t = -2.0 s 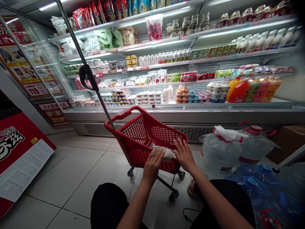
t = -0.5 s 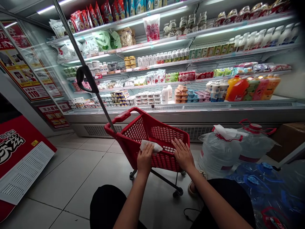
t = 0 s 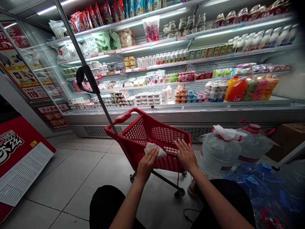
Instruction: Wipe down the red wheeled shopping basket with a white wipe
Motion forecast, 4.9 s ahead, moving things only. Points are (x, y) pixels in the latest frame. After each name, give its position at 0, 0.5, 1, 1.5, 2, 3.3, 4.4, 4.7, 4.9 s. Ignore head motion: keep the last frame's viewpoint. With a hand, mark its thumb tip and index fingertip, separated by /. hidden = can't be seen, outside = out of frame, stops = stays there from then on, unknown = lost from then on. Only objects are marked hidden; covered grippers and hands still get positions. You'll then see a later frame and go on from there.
white wipe: (155, 150) (158, 149) (159, 149) (150, 147) (154, 148) (135, 143) (144, 144) (155, 149) (143, 144)
left hand: (151, 158)/(158, 150) (154, 156)/(161, 148) (155, 157)/(161, 149) (147, 154)/(153, 146) (151, 155)/(156, 147) (133, 150)/(139, 141) (141, 150)/(146, 142) (152, 156)/(157, 148) (140, 150)/(145, 143)
right hand: (179, 150)/(175, 141) (181, 150)/(176, 141) (175, 150)/(173, 141) (177, 150)/(174, 141) (172, 149)/(169, 140) (160, 147)/(156, 139) (172, 148)/(170, 140) stops

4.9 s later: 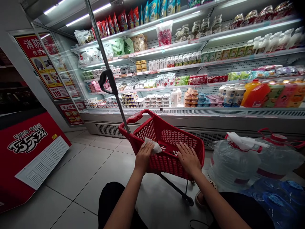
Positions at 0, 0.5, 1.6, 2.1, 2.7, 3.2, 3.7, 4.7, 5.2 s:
red wheeled shopping basket: (165, 144) (164, 143) (160, 144) stops
white wipe: (152, 145) (156, 147) (161, 152) (155, 150) (167, 157) (160, 156) (162, 162) (157, 169) (158, 168)
left hand: (149, 150)/(154, 144) (153, 153)/(158, 147) (158, 158)/(165, 151) (155, 155)/(159, 147) (168, 164)/(173, 156) (158, 161)/(163, 153) (158, 166)/(164, 158) (155, 172)/(160, 162) (156, 175)/(162, 167)
right hand: (179, 152)/(177, 144) (177, 152)/(175, 145) (183, 157)/(181, 148) (177, 159)/(175, 149) (174, 161)/(172, 150) (181, 158)/(178, 149) (177, 162)/(175, 151) (165, 162)/(165, 151) (173, 167)/(171, 154)

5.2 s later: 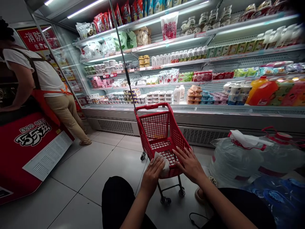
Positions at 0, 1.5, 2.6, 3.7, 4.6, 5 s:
white wipe: (162, 163) (155, 160) (166, 159) (159, 161) (170, 157) (169, 160)
left hand: (159, 170)/(165, 161) (151, 167)/(156, 157) (166, 167)/(172, 158) (154, 167)/(161, 158) (176, 170)/(175, 156) (163, 170)/(163, 154)
right hand: (176, 162)/(174, 150) (169, 169)/(166, 153) (171, 169)/(170, 151) (171, 165)/(173, 150) (166, 175)/(167, 157) (167, 171)/(166, 157)

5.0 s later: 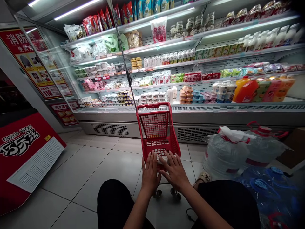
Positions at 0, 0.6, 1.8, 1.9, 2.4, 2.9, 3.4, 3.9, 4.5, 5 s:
red wheeled shopping basket: (158, 136) (159, 134) (156, 135) (156, 135) (154, 137) (154, 136) (155, 136) (155, 136) (153, 138) (147, 141)
white wipe: (162, 159) (163, 159) (170, 153) (170, 146) (167, 156) (170, 153) (167, 158) (170, 152) (169, 157) (155, 166)
left hand: (158, 170)/(157, 154) (156, 169)/(157, 153) (160, 169)/(163, 153) (159, 169)/(163, 153) (160, 167)/(161, 152) (159, 168)/(162, 153) (159, 169)/(161, 153) (160, 168)/(165, 154) (158, 173)/(164, 161) (145, 168)/(147, 170)
right hand: (161, 170)/(159, 156) (159, 171)/(159, 156) (174, 162)/(171, 148) (173, 155)/(171, 143) (169, 168)/(167, 154) (173, 163)/(171, 150) (163, 171)/(159, 160) (171, 164)/(170, 152) (177, 162)/(170, 156) (161, 169)/(153, 166)

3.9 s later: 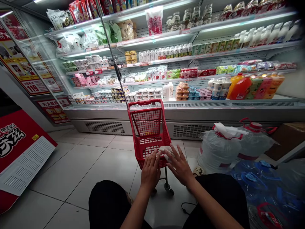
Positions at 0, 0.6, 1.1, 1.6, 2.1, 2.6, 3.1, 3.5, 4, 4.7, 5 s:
red wheeled shopping basket: (150, 134) (149, 136) (142, 139) (142, 140) (147, 139) (156, 138) (164, 137) (167, 137) stops
white wipe: (166, 150) (165, 155) (151, 165) (156, 152) (147, 156) (168, 139) (155, 154) (167, 154) (170, 154) (162, 153) (162, 154)
left hand: (156, 167)/(161, 152) (154, 172)/(160, 160) (140, 168)/(142, 170) (140, 167)/(142, 170) (147, 166)/(138, 151) (146, 165)/(149, 151) (152, 166)/(150, 151) (158, 166)/(152, 152) (156, 166)/(152, 152) (156, 166)/(154, 152) (158, 163)/(149, 150)
right hand: (167, 163)/(165, 150) (173, 160)/(166, 154) (157, 168)/(149, 165) (157, 151)/(154, 150) (150, 163)/(142, 157) (176, 143)/(166, 136) (161, 164)/(152, 155) (174, 152)/(170, 142) (174, 149)/(173, 151) (160, 151)/(157, 148) (158, 151)/(153, 143)

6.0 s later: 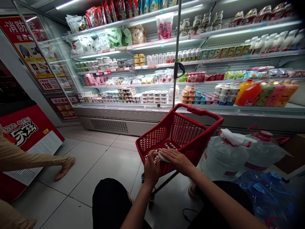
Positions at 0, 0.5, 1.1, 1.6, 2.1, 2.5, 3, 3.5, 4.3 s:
red wheeled shopping basket: (176, 141) (177, 140) (177, 140) (174, 140) (172, 140) (172, 140) (166, 141) stops
white wipe: (163, 156) (183, 144) (185, 142) (167, 151) (176, 146) (180, 142) (180, 139) (175, 143) (166, 151)
left hand: (157, 158)/(155, 151) (157, 162)/(155, 150) (157, 166)/(161, 153) (153, 166)/(158, 153) (156, 161)/(155, 149) (155, 161)/(159, 148) (152, 160)/(152, 148) (154, 163)/(154, 151) (160, 167)/(159, 153)
right hand: (170, 159)/(159, 153) (187, 152)/(178, 142) (190, 149)/(181, 140) (174, 158)/(163, 150) (175, 154)/(168, 146) (186, 148)/(177, 139) (186, 147)/(177, 137) (178, 150)/(171, 141) (170, 160)/(162, 150)

